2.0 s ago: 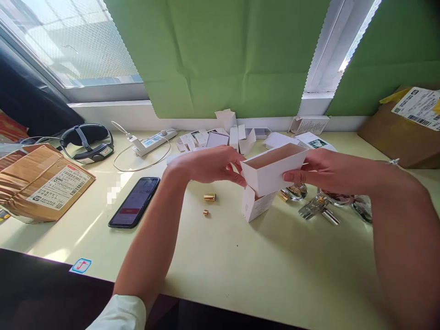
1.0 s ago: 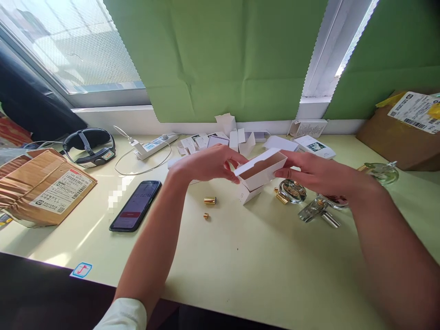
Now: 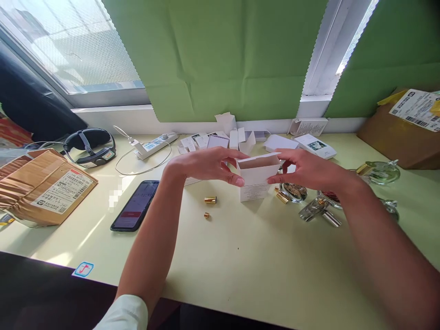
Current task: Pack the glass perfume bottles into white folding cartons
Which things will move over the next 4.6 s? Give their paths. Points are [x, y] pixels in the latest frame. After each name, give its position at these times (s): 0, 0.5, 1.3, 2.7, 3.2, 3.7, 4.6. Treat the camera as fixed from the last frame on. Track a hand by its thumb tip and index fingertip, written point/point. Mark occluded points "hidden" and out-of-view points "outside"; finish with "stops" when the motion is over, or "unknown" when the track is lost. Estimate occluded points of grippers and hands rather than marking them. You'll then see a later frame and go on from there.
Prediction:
white folding carton: [254, 189] [257, 184] [255, 189] [253, 191] [250, 186] [250, 183] [234, 195]
left hand: [244, 183]/[249, 167] [248, 175]/[254, 167] [254, 184]/[264, 174] [257, 193]/[268, 184] [248, 177]/[261, 167] [244, 173]/[255, 161] [235, 170]/[235, 181]
right hand: [268, 179]/[266, 170] [273, 173]/[263, 168] [265, 178]/[262, 172] [260, 190]/[256, 181] unknown

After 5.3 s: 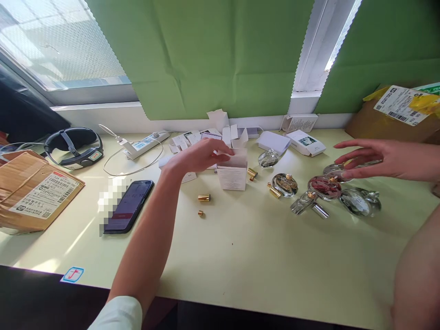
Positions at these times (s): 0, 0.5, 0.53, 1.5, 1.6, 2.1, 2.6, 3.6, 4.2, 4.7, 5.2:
white folding carton: [232, 174] [225, 162] [225, 162] [227, 168] stops
round pink perfume bottle: [324, 187] [323, 184] [324, 184] [281, 205] [277, 207] [268, 203] [261, 198] stops
small gold spray nozzle: [252, 178] [252, 178] [252, 178] hidden hidden [249, 163] [248, 173] [264, 189] stops
left hand: [229, 158]/[234, 159] [216, 143]/[220, 142] [215, 144]/[221, 141] [257, 179]/[255, 177] [256, 178]/[254, 178] [255, 163]/[258, 166] [262, 183]/[267, 184] [272, 187]/[269, 180] [270, 188]/[269, 173] [270, 185]/[271, 173] [252, 178]/[254, 179]
right hand: [339, 169]/[333, 149] [325, 184]/[313, 165] [324, 184]/[313, 164] [289, 209]/[265, 167] [281, 213]/[257, 179] [270, 206]/[273, 195] [275, 198]/[267, 186] [269, 197]/[273, 197] stops

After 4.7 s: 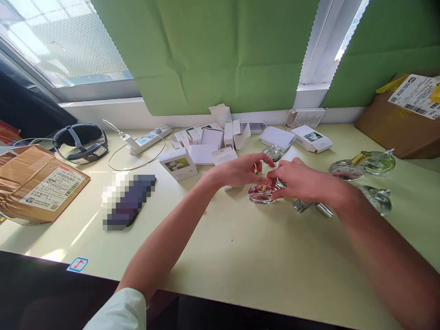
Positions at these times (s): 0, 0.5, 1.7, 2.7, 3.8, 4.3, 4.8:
white folding carton: [225, 160] [225, 160] [225, 160] [228, 169] [253, 177] [247, 170] [241, 163]
round pink perfume bottle: [263, 193] [261, 194] [262, 195] [262, 191] [268, 140] [262, 154] [268, 183]
gold bottle cap: hidden [257, 172] [264, 188] [265, 180] [297, 112] [277, 131] [275, 162]
left hand: [271, 181]/[272, 169] [253, 174]/[256, 175] [275, 180]/[261, 182] [224, 162]/[220, 154] [251, 173]/[255, 179] unknown
right hand: [272, 194]/[274, 193] [271, 196]/[272, 195] [266, 197]/[275, 197] [262, 196]/[275, 192] [278, 138]/[273, 133] [270, 155]/[264, 147] [269, 181]/[269, 178]

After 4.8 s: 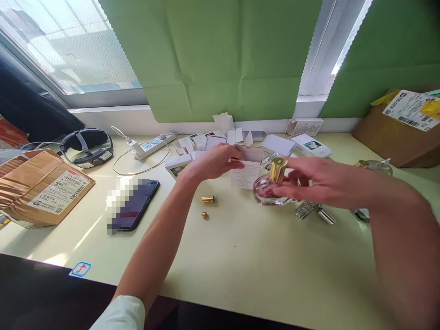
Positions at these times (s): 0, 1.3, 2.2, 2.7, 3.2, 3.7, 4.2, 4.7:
white folding carton: [246, 171] [258, 172] [258, 176] [261, 153] [251, 168] stops
round pink perfume bottle: [272, 190] [245, 207] stops
gold bottle cap: [278, 170] [246, 198] stops
left hand: [245, 166]/[243, 169] [255, 164]/[251, 159] [254, 168]/[259, 168] [251, 158]/[251, 141] [252, 162]/[248, 174] [253, 164]/[252, 172] [252, 165]/[249, 172] [247, 164]/[253, 165]
right hand: [273, 188]/[272, 185] [261, 168]/[258, 161] [256, 172]/[255, 160] [267, 157]/[267, 140] [255, 171]/[251, 162] [255, 175]/[250, 168] [254, 175]/[251, 165] [255, 176]/[253, 161]

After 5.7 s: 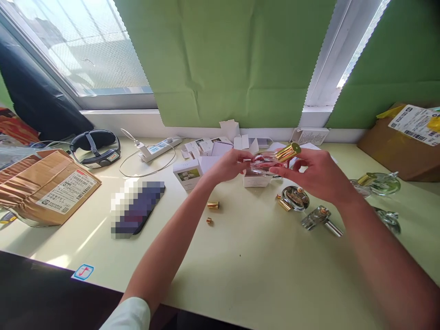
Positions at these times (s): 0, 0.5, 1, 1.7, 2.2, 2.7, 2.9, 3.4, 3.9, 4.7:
white folding carton: [256, 179] [257, 181] [258, 178] [258, 175] [259, 175] [258, 175] [260, 179] [254, 190] stops
round pink perfume bottle: [259, 182] [262, 166] [259, 172] [261, 175] hidden hidden hidden hidden hidden hidden
gold bottle cap: [274, 170] [283, 153] [263, 170] [254, 175] hidden hidden hidden [252, 181] hidden hidden
left hand: [250, 165]/[255, 167] [251, 161]/[257, 162] [253, 168]/[260, 163] [256, 183]/[262, 172] [259, 174]/[261, 173] [263, 169]/[256, 173] [265, 169]/[258, 173] [258, 169]/[246, 176] [255, 176]/[258, 179] [248, 183]/[254, 177]

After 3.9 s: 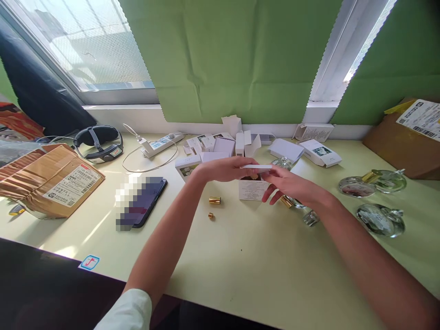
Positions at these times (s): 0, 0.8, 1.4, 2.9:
left hand: [257, 171]/[259, 175] [249, 178]/[256, 173] [250, 180]/[257, 174] [254, 187]/[257, 175]
right hand: [260, 172]/[254, 174] [261, 179]/[253, 169] [259, 178]/[253, 172] [389, 154]/[386, 149]

